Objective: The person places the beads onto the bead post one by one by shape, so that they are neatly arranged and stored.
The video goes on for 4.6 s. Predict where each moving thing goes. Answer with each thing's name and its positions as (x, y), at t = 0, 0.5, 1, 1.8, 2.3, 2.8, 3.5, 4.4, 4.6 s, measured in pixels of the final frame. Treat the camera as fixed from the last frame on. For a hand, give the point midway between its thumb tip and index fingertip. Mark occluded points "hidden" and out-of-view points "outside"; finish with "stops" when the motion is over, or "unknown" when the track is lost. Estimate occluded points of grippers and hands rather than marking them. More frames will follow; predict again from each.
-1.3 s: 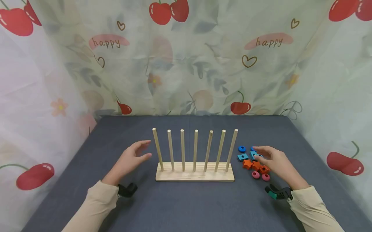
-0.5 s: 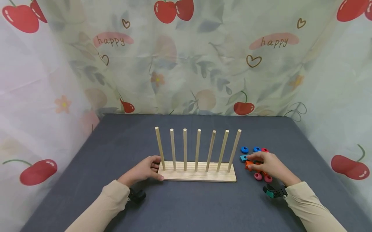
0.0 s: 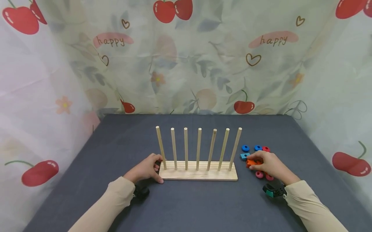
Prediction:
orange star bead: (251, 164) (252, 159) (257, 135) (255, 109) (212, 111) (196, 115) (183, 123) (186, 143) (186, 151)
right hand: (245, 161) (246, 156) (251, 134) (248, 109) (210, 111) (195, 114) (184, 123) (186, 141) (186, 148)

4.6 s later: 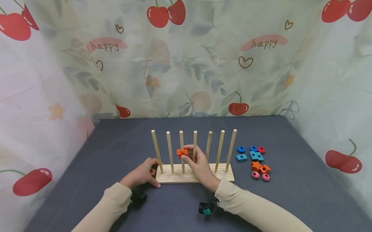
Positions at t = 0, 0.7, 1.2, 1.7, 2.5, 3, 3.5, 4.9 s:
orange star bead: (183, 153) (183, 167) (183, 170) stops
orange star bead: (256, 166) (256, 166) (256, 166) (256, 166) (256, 166) (256, 166) (256, 166) (258, 137)
right hand: (182, 151) (183, 163) (183, 165) (183, 166) (217, 168) (254, 141) (253, 160) (252, 135)

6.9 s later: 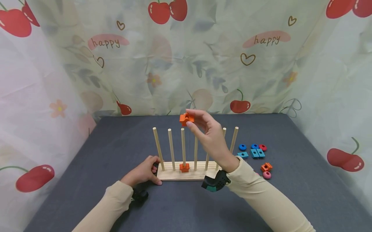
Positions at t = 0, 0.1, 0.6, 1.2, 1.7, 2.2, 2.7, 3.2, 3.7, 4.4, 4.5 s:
orange star bead: (187, 120) (186, 120) (183, 125) (183, 137) (184, 154) (185, 163) stops
right hand: (187, 118) (186, 119) (183, 124) (184, 134) (184, 151) (185, 159) (186, 161) (197, 170) (224, 161) (264, 152) (264, 154)

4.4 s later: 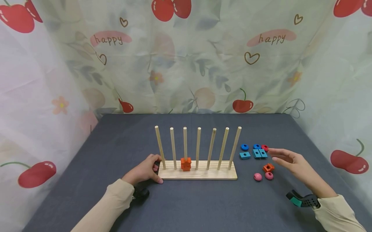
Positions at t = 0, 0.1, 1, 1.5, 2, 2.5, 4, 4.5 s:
orange star bead: (269, 168) (269, 168) (269, 165) (267, 150) (263, 136) (250, 117) (188, 122) (185, 125)
right hand: (266, 152) (267, 155) (264, 163) (261, 147) (258, 135) (246, 116) (186, 121) (184, 124)

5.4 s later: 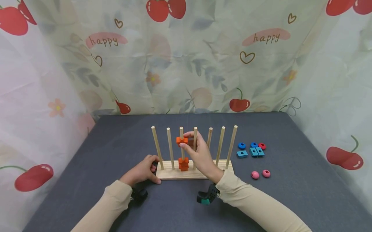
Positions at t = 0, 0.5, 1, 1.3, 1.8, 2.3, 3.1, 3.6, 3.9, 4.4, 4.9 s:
orange star bead: (182, 140) (183, 152) (183, 156) stops
light blue semicircular bead: (242, 153) (242, 153) (242, 153) (242, 153) (242, 153) (242, 153) (242, 153) (242, 153) (241, 153) (240, 149) (241, 131)
right hand: (182, 139) (182, 149) (183, 156) (184, 160) (188, 163) (200, 174) (237, 149) (237, 147) (236, 153) (236, 149) (237, 127)

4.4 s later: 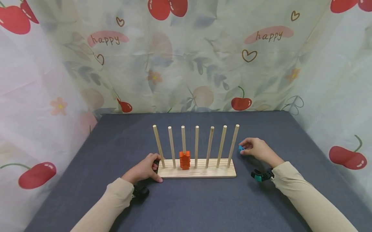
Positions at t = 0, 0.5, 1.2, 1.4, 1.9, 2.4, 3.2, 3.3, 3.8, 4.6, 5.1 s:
light blue semicircular bead: (242, 148) (242, 130) (229, 110) (219, 113) (202, 122) (197, 126) (197, 135) (197, 137) (196, 151) (196, 161) (196, 164)
right hand: (238, 148) (239, 126) (226, 109) (216, 113) (201, 121) (198, 125) (198, 133) (198, 136) (197, 148) (197, 158) (197, 160)

